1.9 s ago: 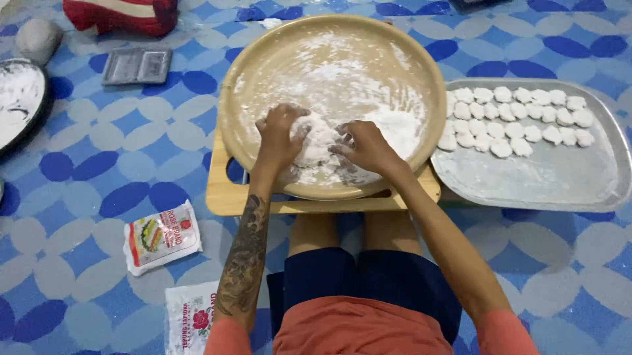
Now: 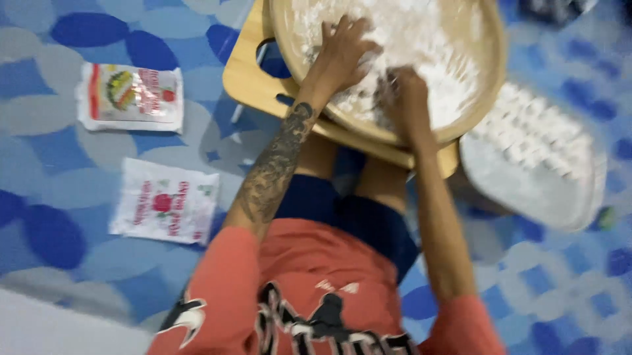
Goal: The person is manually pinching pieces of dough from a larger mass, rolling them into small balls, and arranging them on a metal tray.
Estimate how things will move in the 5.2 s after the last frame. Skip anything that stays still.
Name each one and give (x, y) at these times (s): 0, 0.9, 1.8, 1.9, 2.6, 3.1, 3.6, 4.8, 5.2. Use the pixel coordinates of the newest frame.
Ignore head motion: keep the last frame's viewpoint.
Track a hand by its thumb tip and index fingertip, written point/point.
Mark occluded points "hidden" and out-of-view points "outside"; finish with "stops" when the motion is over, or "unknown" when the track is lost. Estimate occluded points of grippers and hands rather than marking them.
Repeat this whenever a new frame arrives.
small white dough piece: hidden hidden hidden hidden (407, 75) (453, 80) (406, 71) (425, 75) (433, 75)
left hand: (366, 64)/(379, 46) (362, 56)/(347, 36) (365, 64)/(377, 49) (363, 63)/(377, 48) (360, 62)/(372, 51) (360, 63)/(372, 51) (361, 64)/(375, 52) stops
right hand: (384, 78)/(389, 84) (382, 63)/(383, 68) (392, 81)/(393, 90) (393, 79)/(389, 88) (398, 80)/(403, 78) (440, 84)/(449, 80) (392, 79)/(404, 62) (408, 81)/(418, 71) (431, 84)/(435, 70)

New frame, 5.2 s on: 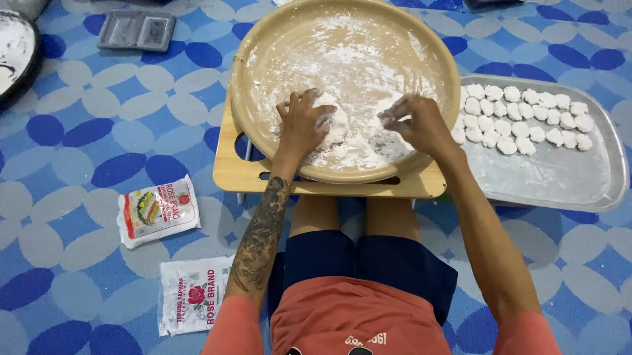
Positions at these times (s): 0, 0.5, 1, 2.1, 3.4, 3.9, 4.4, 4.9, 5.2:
small white dough piece: (383, 117) (377, 141) hidden (385, 143) (385, 124) (386, 127) (374, 133) (387, 124) (389, 125)
left hand: (325, 127)/(333, 113) (326, 125)/(333, 109) (347, 123)/(359, 107) (356, 137)/(363, 124) (349, 133)/(359, 119) stops
right hand: (385, 125)/(384, 113) (379, 143)/(376, 142) (384, 128)/(378, 127) (385, 149)/(387, 142) (385, 121)/(385, 118) (396, 131)/(388, 123) (385, 128)/(377, 128) (392, 134)/(388, 121) (386, 132)/(386, 122)

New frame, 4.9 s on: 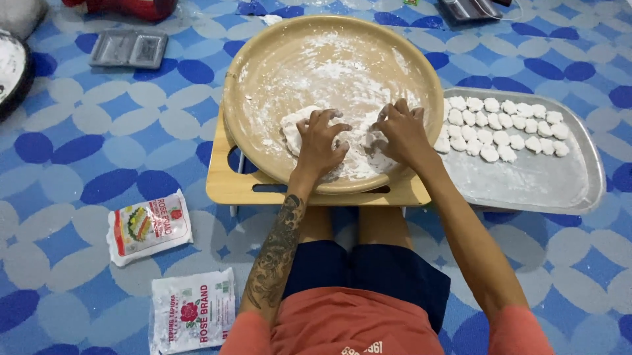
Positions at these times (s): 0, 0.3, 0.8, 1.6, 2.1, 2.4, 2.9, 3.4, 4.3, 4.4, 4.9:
small white dough piece: (375, 134) (377, 135) (375, 137) (387, 127) (387, 135) (396, 133) (403, 138) (402, 142) (361, 123) stops
left hand: (340, 145)/(348, 132) (340, 145)/(347, 132) (346, 147)/(356, 130) (345, 146)/(357, 123) (343, 146)/(355, 123) (344, 148)/(355, 125) (343, 146)/(354, 125) (344, 145)/(354, 123) (357, 128)/(353, 115) (357, 130)/(354, 119) (356, 128)/(354, 121)
right hand: (380, 144)/(376, 132) (374, 142)/(374, 133) (375, 142)/(373, 136) (388, 129)/(385, 124) (392, 142)/(388, 131) (386, 139)/(389, 133) (392, 146)/(392, 136) (394, 150)/(394, 145) (361, 129)/(368, 123) stops

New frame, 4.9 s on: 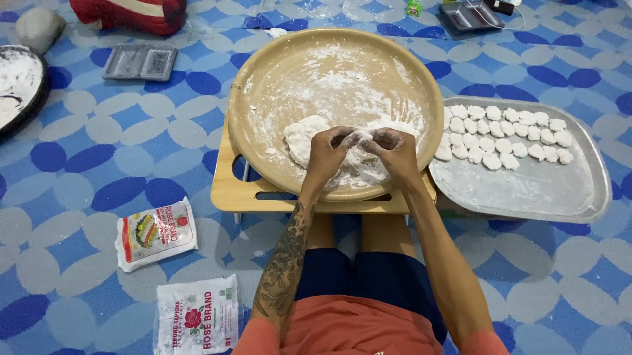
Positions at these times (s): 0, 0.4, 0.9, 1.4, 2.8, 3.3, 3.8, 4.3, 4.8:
left hand: (359, 136)/(356, 130) (365, 143)/(361, 132) (355, 141)/(355, 131) (359, 137)/(359, 127) (359, 138)/(357, 127) (356, 136)/(355, 128) (361, 139)/(355, 116) (358, 136)/(358, 127) (363, 138)/(360, 130)

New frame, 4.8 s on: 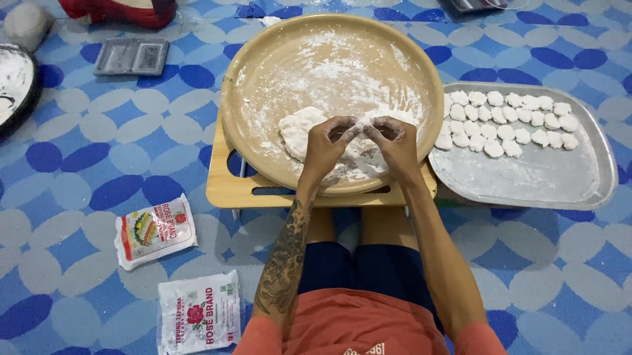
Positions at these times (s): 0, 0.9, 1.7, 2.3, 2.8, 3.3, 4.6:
left hand: (359, 130)/(355, 121) (354, 128)/(347, 110) (358, 135)/(354, 124) (354, 124)/(352, 115) (353, 125)/(348, 106) (352, 122)/(351, 111) (349, 122)/(341, 105)

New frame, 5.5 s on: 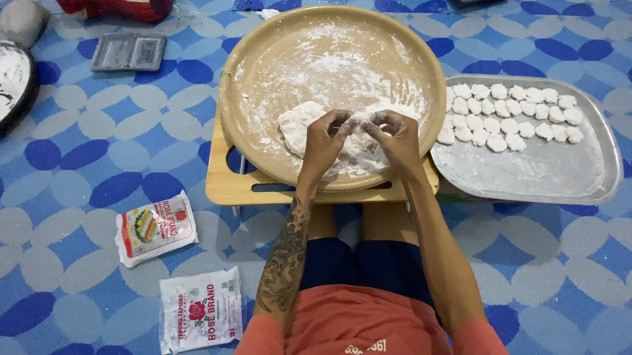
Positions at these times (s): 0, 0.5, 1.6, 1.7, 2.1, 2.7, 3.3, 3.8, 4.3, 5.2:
small white dough piece: (359, 118) (361, 118) (363, 148) (366, 147) (362, 144) (363, 147) (366, 124) (366, 123) (360, 122) (461, 114)
left hand: (354, 121)/(354, 114) (358, 123)/(355, 115) (340, 108)/(337, 103) (340, 108)/(336, 104) (343, 112)/(339, 104) (342, 113)/(338, 105) (354, 120)/(354, 115) (355, 126)/(358, 118) (354, 123)/(353, 111) (449, 113)/(452, 102)
right hand: (358, 124)/(365, 118) (358, 123)/(365, 120) (366, 153)/(367, 148) (367, 155)/(366, 153) (364, 142)/(365, 137) (361, 158)/(363, 150) (365, 132)/(370, 126) (368, 122)/(371, 123) (367, 129)/(366, 126) (470, 114)/(474, 110)

